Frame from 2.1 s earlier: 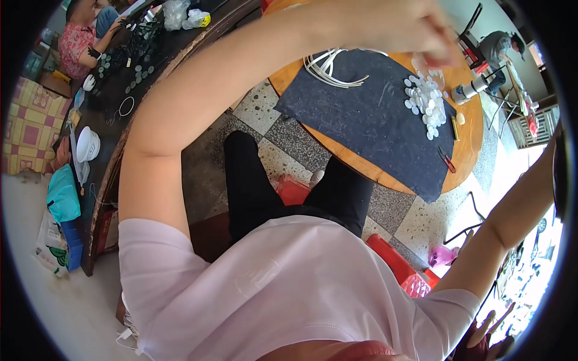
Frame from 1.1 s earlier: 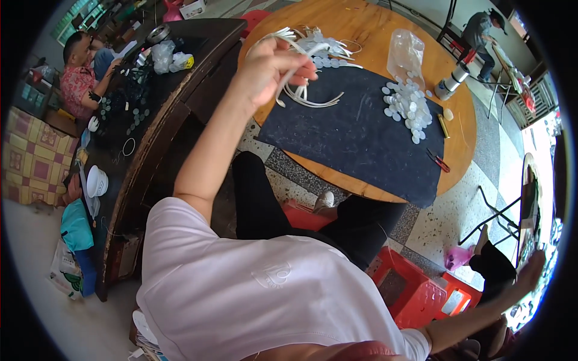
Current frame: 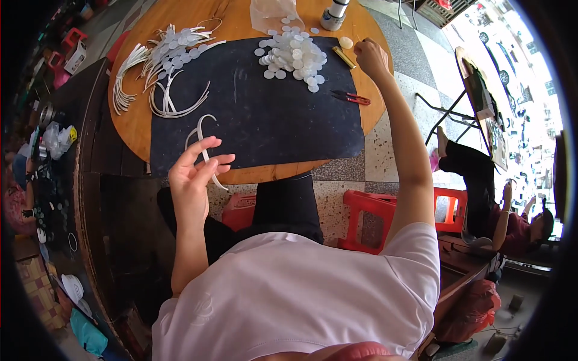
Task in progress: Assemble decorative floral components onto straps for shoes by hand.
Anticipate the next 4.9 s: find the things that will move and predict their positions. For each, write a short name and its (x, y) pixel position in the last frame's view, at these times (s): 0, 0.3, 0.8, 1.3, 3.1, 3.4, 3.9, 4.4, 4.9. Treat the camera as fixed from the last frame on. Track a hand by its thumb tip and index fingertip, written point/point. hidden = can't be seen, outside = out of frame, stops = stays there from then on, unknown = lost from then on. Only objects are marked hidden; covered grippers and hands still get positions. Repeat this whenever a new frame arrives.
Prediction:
cream Y-shaped sandal strap: (201, 142) (192, 146) (197, 145) (231, 131) (276, 149) (300, 177) (304, 188) (275, 176) (284, 187)
sewing needle with white thread: hidden hidden hidden hidden hidden hidden (268, 202) (281, 214) (276, 230)
left hand: (213, 159)/(216, 141) (210, 162)/(212, 147) (216, 156)/(219, 140) (240, 151)/(237, 120) (258, 194)/(273, 173) (270, 213)/(276, 194) (273, 217)/(281, 205) (261, 202)/(275, 197) (262, 211)/(281, 211)
right hand: (362, 52)/(360, 51) (341, 62)/(335, 60) (333, 61)/(326, 60) (352, 76)/(347, 72) (273, 195)/(266, 195) (273, 203)/(269, 206) (271, 213)/(270, 199) (287, 185)/(282, 173) (276, 204)/(267, 204)

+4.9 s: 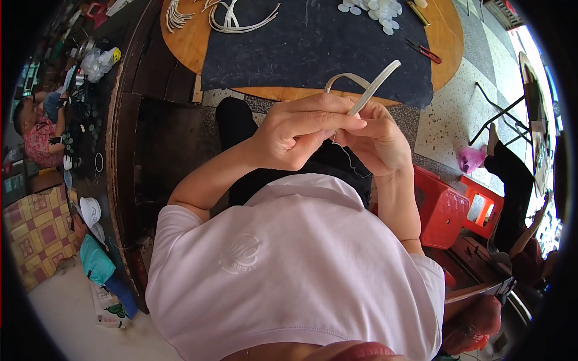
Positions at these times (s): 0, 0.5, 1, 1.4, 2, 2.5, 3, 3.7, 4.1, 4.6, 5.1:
cream Y-shaped sandal strap: (363, 99) (351, 89) (121, 58) (84, 108) (287, 50) (304, 64) (314, 63) (327, 81) (338, 85) (344, 86) (343, 89)
sewing needle with white thread: (343, 149) (327, 150) hidden hidden hidden (300, 99) (306, 103) (322, 104) hidden hidden hidden
left hand: (330, 124)/(356, 124) (334, 125)/(359, 104) (113, 67)/(111, 54) (82, 99)/(79, 94) (286, 79)/(298, 38) (282, 114)/(304, 57) (281, 127)/(298, 57) (315, 121)/(338, 71) (331, 120)/(349, 83) (332, 127)/(354, 91) (328, 127)/(352, 93)
right hand: (348, 118)/(339, 115) (351, 106)/(344, 109) (500, 172)/(503, 158) (504, 170)/(507, 168) (415, 109)/(411, 106) (330, 123)/(314, 111) (330, 128)/(313, 107) (328, 112)/(325, 105) (319, 110)/(326, 101) (329, 111)/(329, 106) (327, 114)/(327, 109)

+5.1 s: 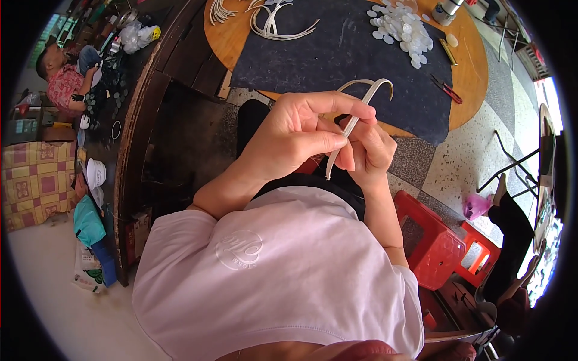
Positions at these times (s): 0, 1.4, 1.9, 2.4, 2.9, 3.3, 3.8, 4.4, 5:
cream Y-shaped sandal strap: (359, 108) (368, 107) (367, 104) (378, 99) (418, 103) (425, 108) (421, 114) (101, 80) (266, 34)
left hand: (339, 141)/(367, 114) (339, 147)/(374, 121) (336, 144)/(373, 116) (359, 128)/(387, 107) (410, 122)/(422, 100) (418, 132)/(433, 113) (408, 136)/(425, 123) (94, 76)/(97, 65) (254, 43)/(265, 27)
right hand: (342, 130)/(342, 125) (352, 125)/(339, 136) (352, 121)/(340, 134) (369, 109)/(360, 111) (433, 125)/(440, 121) (422, 129)/(428, 122) (417, 135)/(424, 128) (516, 286)/(518, 284) (439, 98)/(437, 95)

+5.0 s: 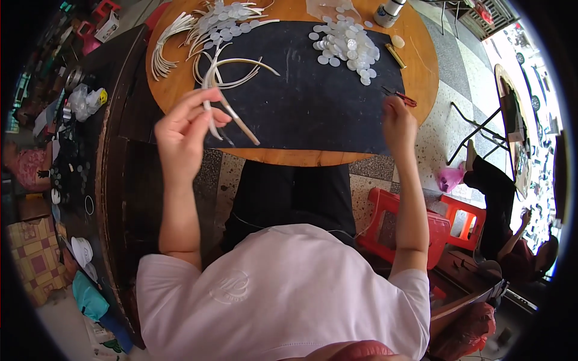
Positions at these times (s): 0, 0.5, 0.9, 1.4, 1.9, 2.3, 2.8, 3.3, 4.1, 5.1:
cream Y-shaped sandal strap: (213, 99) (188, 98) (178, 100) (182, 96) (185, 96) (208, 105) (218, 113) (271, 114) (302, 165) (303, 104)
translucent white round disc: hidden hidden hidden hidden hidden hidden hidden (294, 125) (302, 186) (292, 138)
left hand: (203, 113)/(210, 92) (196, 114)/(196, 96) (184, 118)/(183, 102) (190, 114)/(190, 99) (194, 115)/(194, 100) (218, 114)/(222, 102) (229, 127)/(233, 113) (283, 141)/(292, 134) (292, 178)/(304, 180) (257, 130)/(268, 130)
right hand: (394, 108)/(391, 106) (342, 75)/(342, 69) (334, 71)/(335, 67) (333, 69)/(334, 66) (336, 70)/(337, 66) (341, 68)/(337, 53) (341, 59)/(333, 45) (321, 152)/(311, 130) (311, 196)/(319, 181) (277, 194)/(295, 184)

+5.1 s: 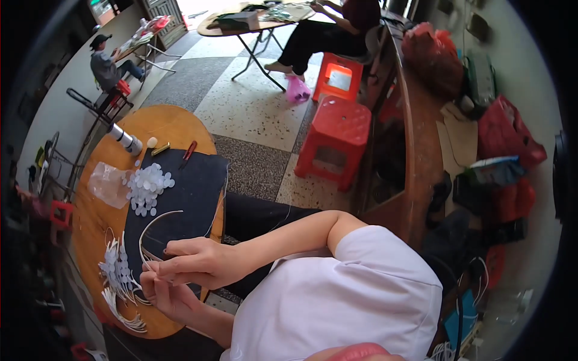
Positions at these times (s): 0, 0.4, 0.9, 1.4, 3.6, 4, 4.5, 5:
cream Y-shaped sandal strap: (143, 255) (145, 282) (141, 266) (165, 250) (170, 289) (180, 264) (216, 260) (213, 254)
translucent white round disc: (152, 267) (157, 292) hidden hidden hidden hidden (213, 252) (214, 248)
sewing needle with white thread: hidden hidden (187, 246) hidden hidden (174, 234) (154, 213) (163, 239)
left hand: (151, 281)/(154, 276) (163, 299)/(167, 301) (173, 261)/(169, 268) (189, 252)/(188, 253) (177, 286)/(177, 281) (194, 265)/(192, 258) (205, 260)/(201, 245) (210, 255)/(206, 241)
right hand: (178, 284)/(165, 274) (183, 296)/(169, 290) (193, 246)/(187, 243) (204, 252)/(197, 253) (227, 105)/(208, 101) (185, 230)/(188, 234) (164, 209)/(159, 214) (161, 232)/(160, 235)

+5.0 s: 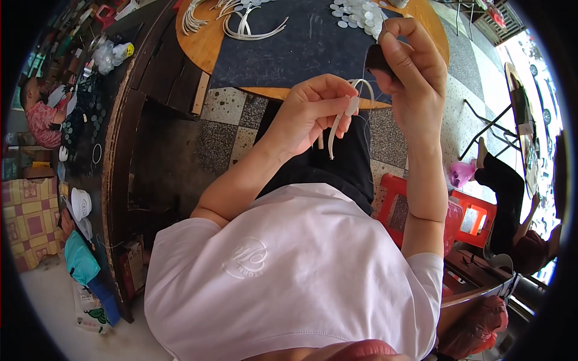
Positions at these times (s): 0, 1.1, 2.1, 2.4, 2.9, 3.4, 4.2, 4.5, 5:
cream Y-shaped sandal strap: (344, 105) (329, 105) (330, 95) (335, 92) (334, 93) (335, 103) (328, 95) stops
translucent white round disc: (352, 106) (334, 114) (336, 96) (342, 91) (341, 94) (344, 98) (333, 101) (332, 100) (327, 98)
sewing needle with white thread: (376, 39) (351, 77) (346, 87) (352, 85) (352, 85) (354, 88) (343, 90) (342, 90) (336, 90)
left hand: (343, 101)/(359, 95) (333, 102)/(345, 105) (334, 90)/(345, 83) (339, 85)/(350, 78) (333, 101)/(347, 78) (330, 105)/(343, 86) (327, 101)/(344, 87) (326, 98)/(342, 87) (334, 95)/(340, 84)
right hand: (387, 38)/(379, 35) (366, 39)/(364, 41) (347, 99)/(345, 93) (350, 98)/(348, 91) (351, 94)/(352, 93) (356, 100)/(358, 97) (345, 98)/(346, 96) (342, 97)/(344, 94) (337, 97)/(338, 94)

